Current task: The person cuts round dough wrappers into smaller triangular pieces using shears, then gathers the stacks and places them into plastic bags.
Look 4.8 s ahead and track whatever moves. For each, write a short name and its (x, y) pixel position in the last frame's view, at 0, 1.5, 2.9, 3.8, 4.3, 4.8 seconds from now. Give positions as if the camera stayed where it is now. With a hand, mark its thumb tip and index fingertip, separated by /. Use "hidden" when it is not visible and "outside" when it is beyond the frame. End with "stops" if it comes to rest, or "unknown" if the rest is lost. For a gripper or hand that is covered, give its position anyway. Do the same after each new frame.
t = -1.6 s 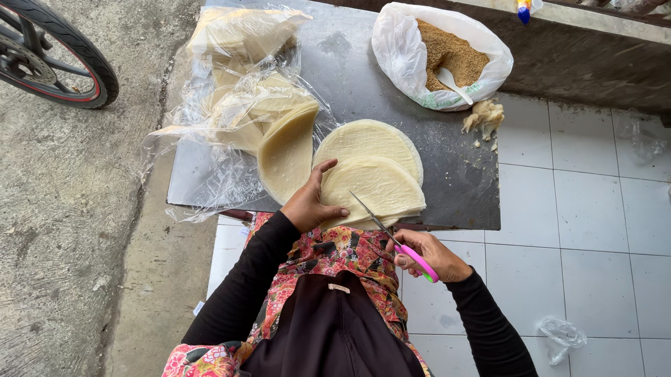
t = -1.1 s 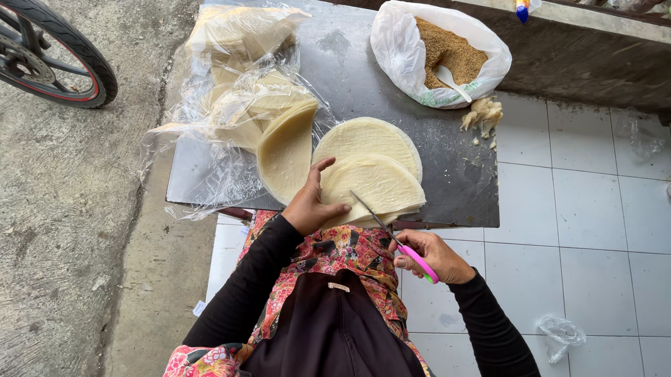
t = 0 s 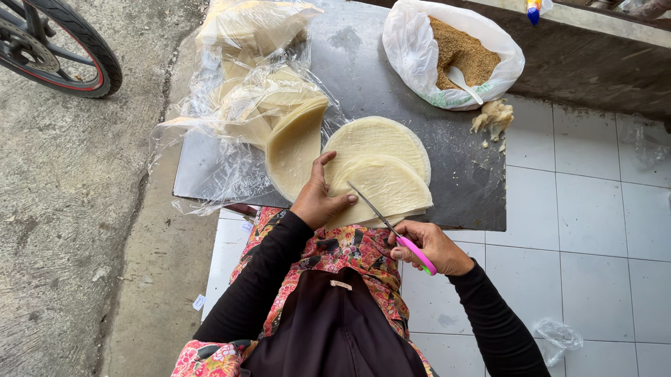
pink-handled scissors: (396, 235) (384, 222) (441, 252) (452, 261) (447, 264) (426, 282)
left hand: (353, 196)/(332, 152) (344, 186)/(320, 150) (370, 87)/(398, 50) (376, 180)/(372, 153) (371, 180)/(370, 161) (376, 188)/(365, 171)
right hand: (391, 253)/(391, 245) (378, 238)/(384, 218) (435, 266)/(442, 249) (449, 271)/(449, 254) (443, 274)/(443, 258) (428, 300)/(421, 270)

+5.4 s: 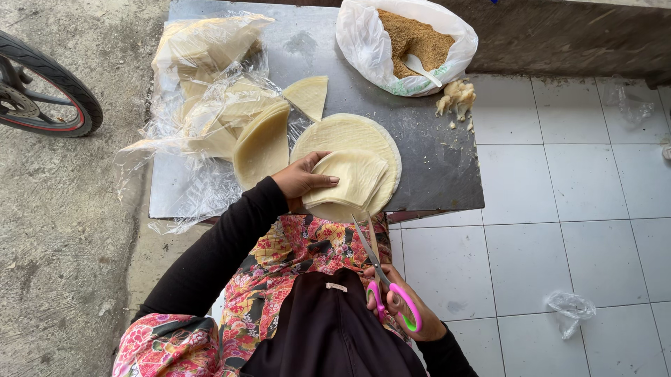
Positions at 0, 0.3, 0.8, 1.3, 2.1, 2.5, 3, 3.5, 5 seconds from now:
pink-handled scissors: (381, 275) (378, 250) (386, 245) (386, 244) (386, 244) (381, 233) (386, 238) (377, 231) (367, 225)
stack of cut dough wrappers: (348, 180) (348, 187) (352, 193) (353, 191) (351, 188) (349, 189) (348, 189) (348, 192) (353, 194)
left hand: (335, 179)/(338, 158) (339, 181)/(344, 165) (341, 178)/(347, 175) (346, 183)/(337, 154) (341, 189)/(332, 157) (341, 193)/(332, 155) (339, 188)/(330, 161) (338, 195)/(333, 159) (339, 189)/(325, 159)
right hand: (392, 291)/(366, 273) (385, 263)/(366, 249) (392, 264)/(378, 238) (384, 260)/(383, 240) (384, 262)/(389, 237) (379, 248)/(378, 225) (384, 256)/(383, 230) (373, 249)/(374, 219) (358, 236)/(373, 222)

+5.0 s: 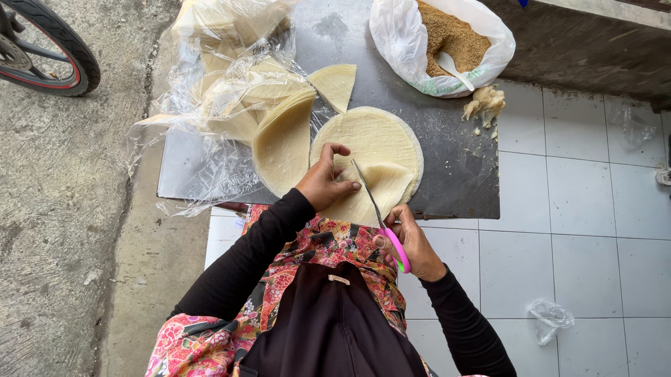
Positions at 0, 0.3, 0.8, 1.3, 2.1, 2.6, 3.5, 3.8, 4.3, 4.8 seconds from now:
pink-handled scissors: (384, 225) (379, 223) (429, 256) (439, 256) (445, 256) stops
stack of cut dough wrappers: (372, 193) (369, 192) (371, 211) (392, 188) (400, 190) (377, 109) (377, 96) (346, 99) outside (345, 83)
left hand: (358, 185)/(346, 152) (352, 185)/(343, 155) (391, 216)/(407, 203) (405, 180)/(416, 165) (401, 197)/(396, 170) (382, 109)/(380, 71) (382, 94)/(384, 83) (351, 92)/(352, 81) outside (348, 77)/(348, 63)
right hand: (375, 237)/(389, 223) (374, 241)/(387, 224) (426, 268)/(427, 256) (435, 264)/(435, 255) (439, 264)/(440, 256) (438, 263)/(437, 253) (436, 256)/(436, 249) stops

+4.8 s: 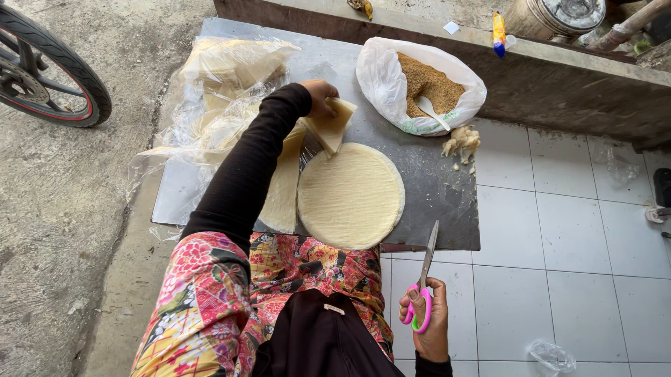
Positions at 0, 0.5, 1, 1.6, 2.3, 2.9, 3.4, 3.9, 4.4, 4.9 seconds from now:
pink-handled scissors: (421, 284) (427, 286) (418, 284) (419, 291) (415, 296) (376, 319) (360, 309) (356, 294) (359, 288) (360, 288)
half-round stack of dough wrappers: (283, 188) (283, 188) (281, 180) (316, 170) (333, 216) (332, 218) (329, 217) (330, 214) (333, 220) (337, 218)
left hand: (335, 119)/(336, 106) (321, 103)/(312, 97) (282, 158)/(265, 134) (322, 170)/(309, 153) (306, 193)/(302, 188) (311, 217)/(308, 203) (334, 239)/(294, 202) (335, 238)/(294, 201) (327, 220)/(318, 201) (336, 209)/(332, 190)
right hand: (415, 289)/(417, 284) (419, 289)/(424, 284) (410, 290)/(415, 284) (412, 297)/(416, 291) (405, 303)/(411, 295) (373, 338)/(372, 312) (354, 326)/(359, 301) (353, 309)/(352, 287) (350, 298)/(355, 281) (349, 298)/(356, 279)

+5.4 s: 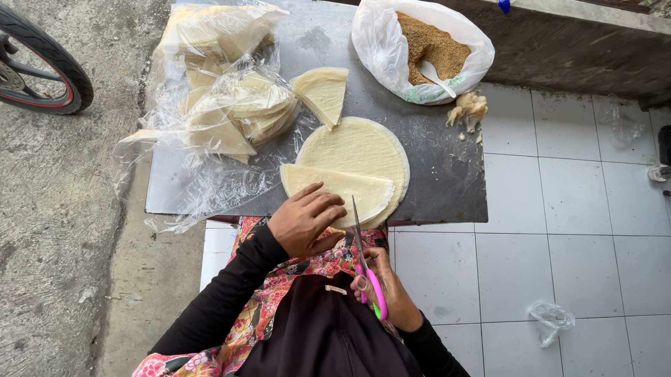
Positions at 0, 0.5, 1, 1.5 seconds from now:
left hand: (342, 235)/(342, 211) (341, 231)/(342, 207) (336, 213)/(347, 197) (338, 225)/(346, 210)
right hand: (357, 276)/(360, 256) (365, 271)/(356, 258) (369, 268)/(359, 255) (354, 274)/(356, 251)

